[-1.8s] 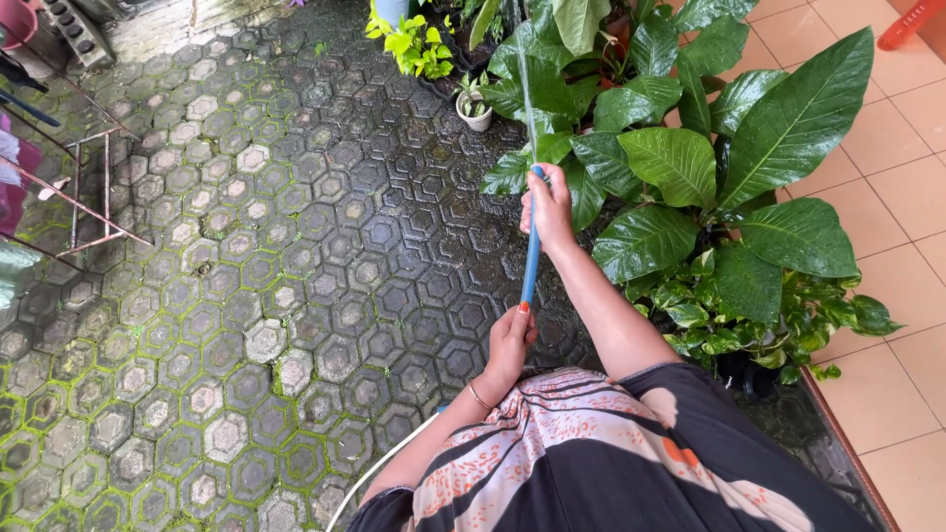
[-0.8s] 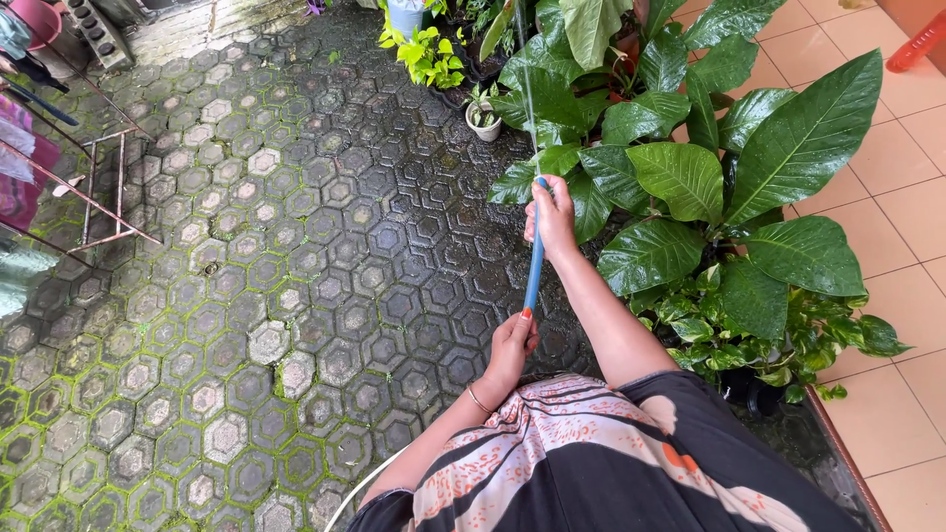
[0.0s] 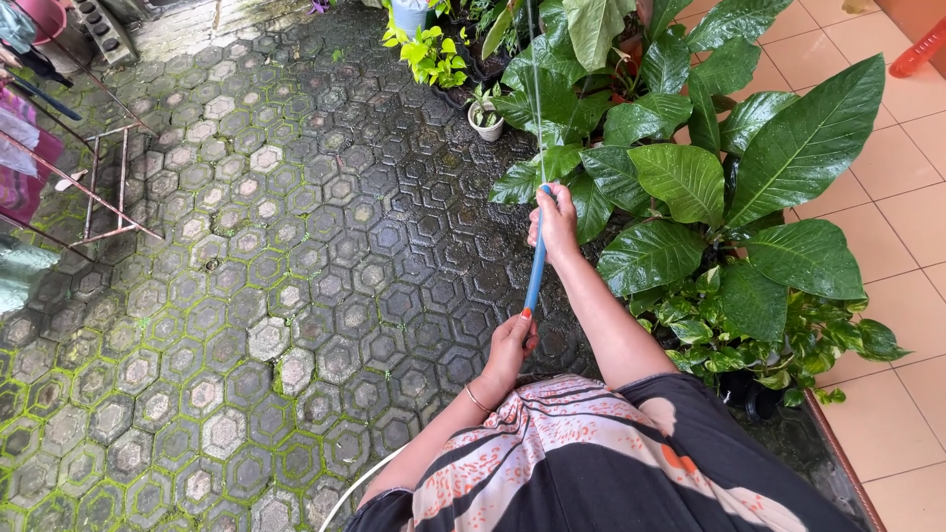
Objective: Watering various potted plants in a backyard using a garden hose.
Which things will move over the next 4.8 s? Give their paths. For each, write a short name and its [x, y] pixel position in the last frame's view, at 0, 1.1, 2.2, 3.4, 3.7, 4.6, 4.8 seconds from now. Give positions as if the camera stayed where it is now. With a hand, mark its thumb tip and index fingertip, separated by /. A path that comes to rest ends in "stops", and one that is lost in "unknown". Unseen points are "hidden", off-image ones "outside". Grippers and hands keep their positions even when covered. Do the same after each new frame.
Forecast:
blue garden hose: [535, 276] [530, 285] [525, 290] [539, 296] [539, 294] [543, 277] [542, 275]
left hand: [527, 310]/[536, 331] [523, 319]/[532, 339] [518, 325]/[527, 344] [532, 331]/[538, 351] [531, 328]/[538, 349] [533, 309]/[538, 329] [531, 307]/[536, 327]
right hand: [541, 192]/[542, 187] [531, 203]/[533, 201] [523, 212]/[525, 209] [543, 221]/[545, 220] [545, 223]/[546, 223] [551, 199]/[551, 196] [549, 199]/[551, 197]

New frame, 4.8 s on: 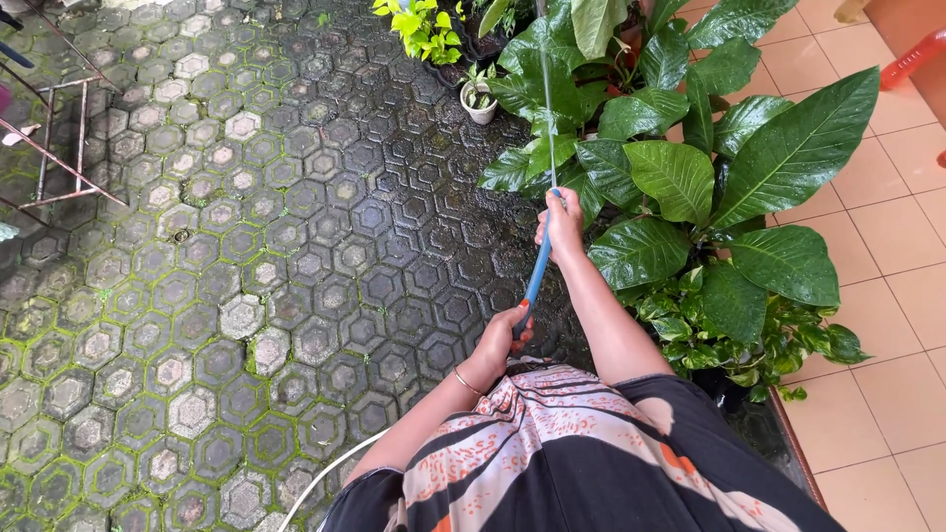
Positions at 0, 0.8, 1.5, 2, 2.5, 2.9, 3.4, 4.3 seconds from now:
blue garden hose: [538, 272] [537, 274] [517, 283] [496, 283] [491, 281] [496, 285] [497, 288] [495, 297]
left hand: [526, 304]/[530, 324] [521, 305]/[526, 326] [500, 312]/[503, 335] [477, 309]/[480, 332] [471, 310]/[473, 333] [474, 310]/[477, 333] [478, 312]/[481, 335] [475, 321]/[479, 344]
right hand: [550, 193]/[551, 191] [551, 200]/[553, 199] [538, 209]/[541, 208] [520, 208]/[523, 207] [514, 208]/[518, 207] [523, 218]/[527, 217] [524, 220]/[528, 221] [516, 235]/[518, 235]

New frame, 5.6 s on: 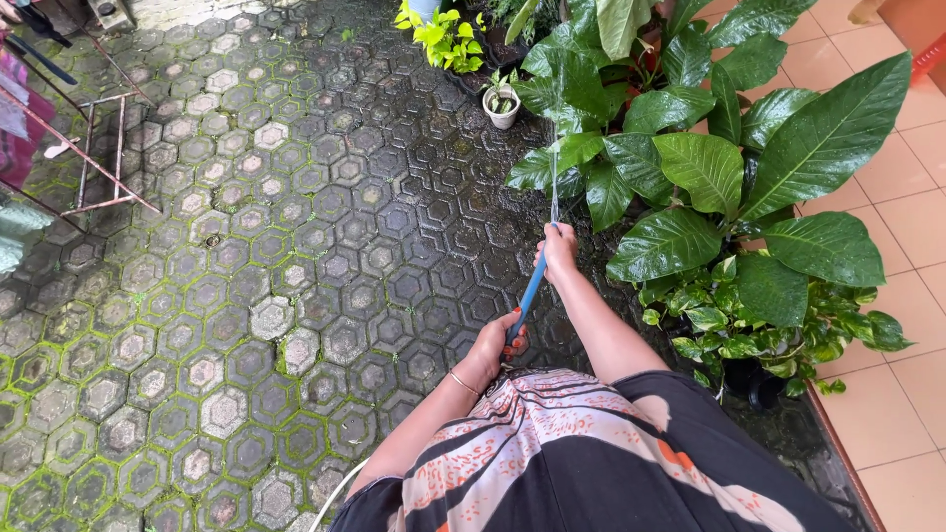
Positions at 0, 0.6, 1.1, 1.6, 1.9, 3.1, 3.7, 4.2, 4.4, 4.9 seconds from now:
blue garden hose: [532, 287] [546, 286] [545, 298] [548, 292] [538, 280] [568, 312] [656, 420] [676, 442] [674, 445] [655, 455]
left hand: [520, 310]/[524, 330] [529, 307]/[530, 329] [525, 315]/[525, 335] [531, 310]/[531, 332] [524, 300]/[525, 327] [555, 336]/[556, 361] [650, 447]/[649, 475] [665, 469]/[665, 499] [660, 475]/[660, 504] [638, 485]/[637, 518]
right hand: [549, 223]/[550, 224] [571, 228]/[572, 230] [571, 256]/[572, 258] [577, 235]/[579, 235] [560, 215]/[561, 215] [586, 250]/[586, 251] [676, 353]/[672, 351] [701, 370]/[696, 368] [696, 372]/[693, 369] [686, 375]/[685, 370]

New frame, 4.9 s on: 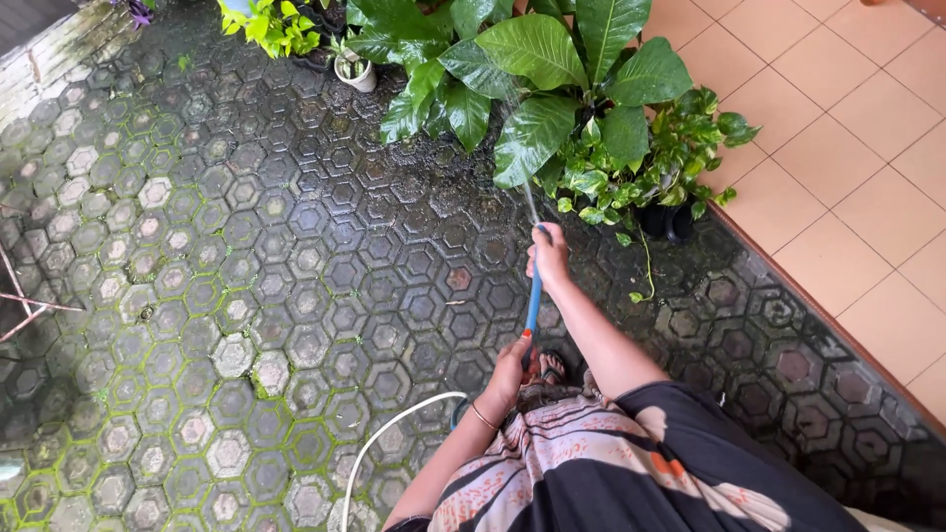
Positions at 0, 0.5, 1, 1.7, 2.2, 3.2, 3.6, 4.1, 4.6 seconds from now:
blue garden hose: [534, 303] [554, 314] [548, 314] [529, 320] [526, 320] outside outside outside outside
left hand: [528, 332]/[536, 356] [540, 336]/[545, 363] [536, 341]/[541, 370] [533, 352]/[548, 374] [529, 352]/[542, 375] outside outside outside outside
right hand: [535, 229]/[537, 226] [573, 247]/[575, 246] [563, 239]/[566, 237] [502, 246]/[501, 241] [505, 257]/[506, 254] outside outside outside outside

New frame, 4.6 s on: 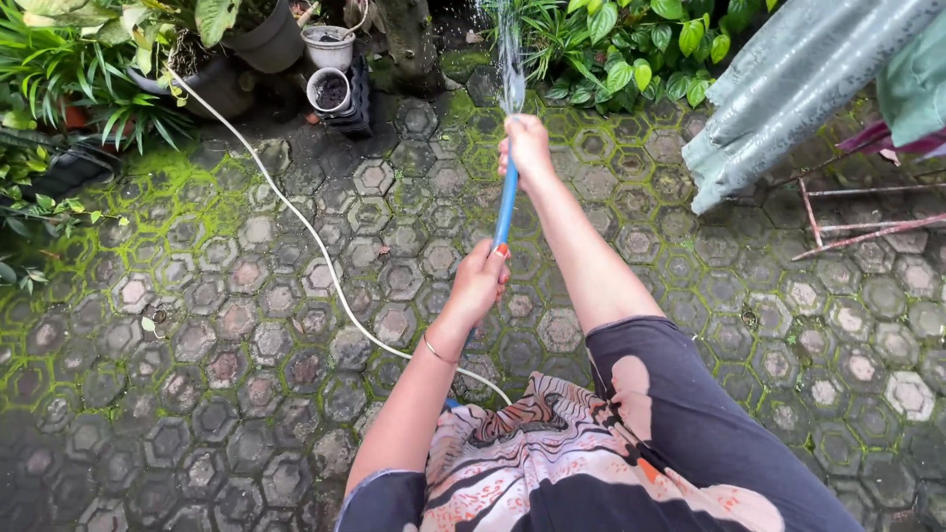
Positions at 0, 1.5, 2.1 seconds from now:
blue garden hose: [506, 208] [578, 24] [587, 14]
left hand: [500, 249]/[508, 260] [569, 50]/[572, 60] [595, 69]/[591, 73]
right hand: [509, 121]/[506, 119] outside outside

